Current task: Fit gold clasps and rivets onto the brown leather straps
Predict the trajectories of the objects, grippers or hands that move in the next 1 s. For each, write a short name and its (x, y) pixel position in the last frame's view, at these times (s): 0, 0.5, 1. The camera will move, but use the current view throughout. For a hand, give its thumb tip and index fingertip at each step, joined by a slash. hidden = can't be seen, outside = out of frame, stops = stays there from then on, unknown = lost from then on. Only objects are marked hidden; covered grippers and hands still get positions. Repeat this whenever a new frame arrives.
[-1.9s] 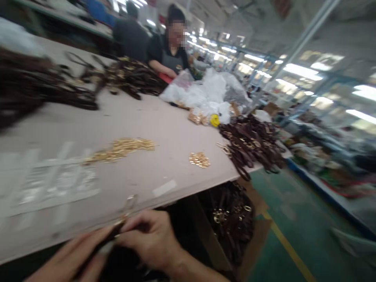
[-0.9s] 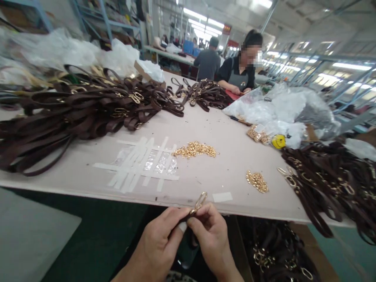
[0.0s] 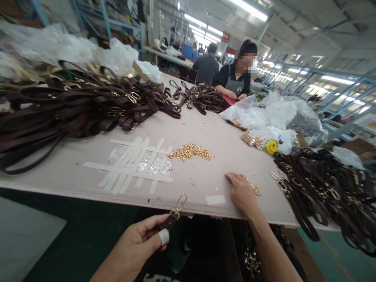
right hand: (234, 183)/(225, 175) (232, 193)/(228, 187) (225, 192)/(223, 190)

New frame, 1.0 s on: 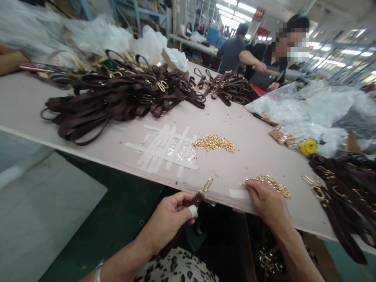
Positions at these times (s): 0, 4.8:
left hand: (200, 210)/(202, 203) (105, 214)/(94, 195)

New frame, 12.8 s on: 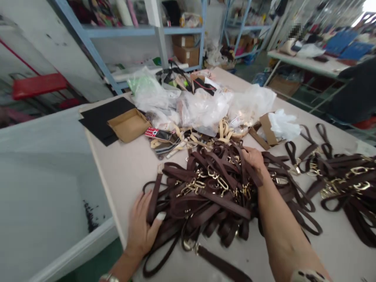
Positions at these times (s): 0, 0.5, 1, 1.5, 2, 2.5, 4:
large pile of brown leather straps: (209, 196) (201, 205) (187, 222) (195, 223) (197, 221) (201, 221) (201, 231)
left hand: (160, 211)/(154, 191) (162, 211)/(156, 192) (162, 207)/(156, 190) (159, 205)/(158, 188) (160, 206)/(158, 189) (164, 205)/(159, 188) (164, 205)/(160, 189)
right hand: (239, 149)/(241, 149) (232, 169)/(235, 170) (223, 186)/(227, 186) (284, 190)/(289, 180) (265, 183)/(271, 180) (258, 202)/(260, 201) outside/(300, 262)

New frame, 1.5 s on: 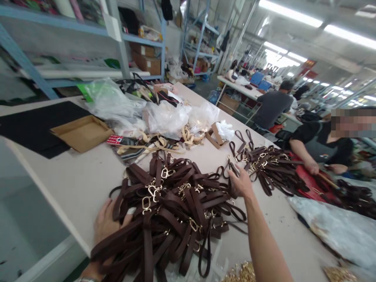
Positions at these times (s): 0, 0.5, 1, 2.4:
large pile of brown leather straps: (167, 215) (169, 216) (172, 215) (173, 221)
right hand: (227, 173)/(230, 167) (219, 173)/(223, 171) (214, 187)/(217, 187) (245, 240)/(240, 218)

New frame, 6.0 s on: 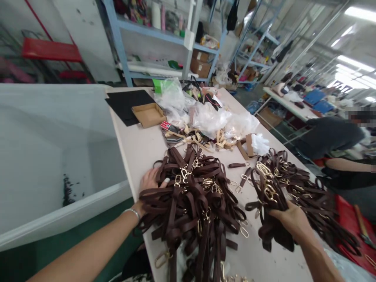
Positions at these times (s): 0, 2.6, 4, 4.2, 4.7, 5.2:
large pile of brown leather straps: (191, 204) (198, 196) (182, 208) (176, 210) (181, 213) (189, 204)
bunch of brown straps with gold clasps: hidden (248, 189) (230, 177) (187, 185) stops
left hand: (167, 179)/(162, 168) (164, 178)/(164, 167) (166, 180)/(161, 168) (164, 180)/(162, 168) (166, 183)/(160, 168) (148, 186)/(148, 173)
right hand: (269, 209)/(270, 204) (242, 196)/(246, 181) (223, 166)/(223, 164) (189, 173)/(194, 167) (184, 175)/(195, 164) (174, 247)/(173, 237)

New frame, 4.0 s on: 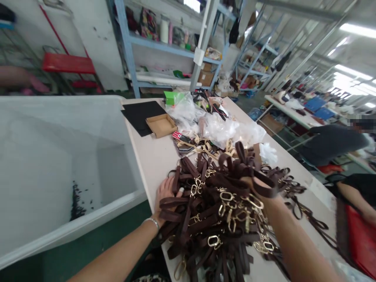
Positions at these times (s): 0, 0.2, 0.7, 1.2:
large pile of brown leather straps: (203, 219) (197, 221) (203, 225) (210, 215)
bunch of brown straps with gold clasps: (247, 188) (202, 195) stops
left hand: (181, 189)/(176, 177) (179, 190)/(176, 178) (181, 193)/(175, 178) (165, 196)/(165, 182)
right hand: (239, 178)/(238, 175) (204, 183)/(208, 177) (201, 185)/(210, 174) (200, 260)/(197, 249)

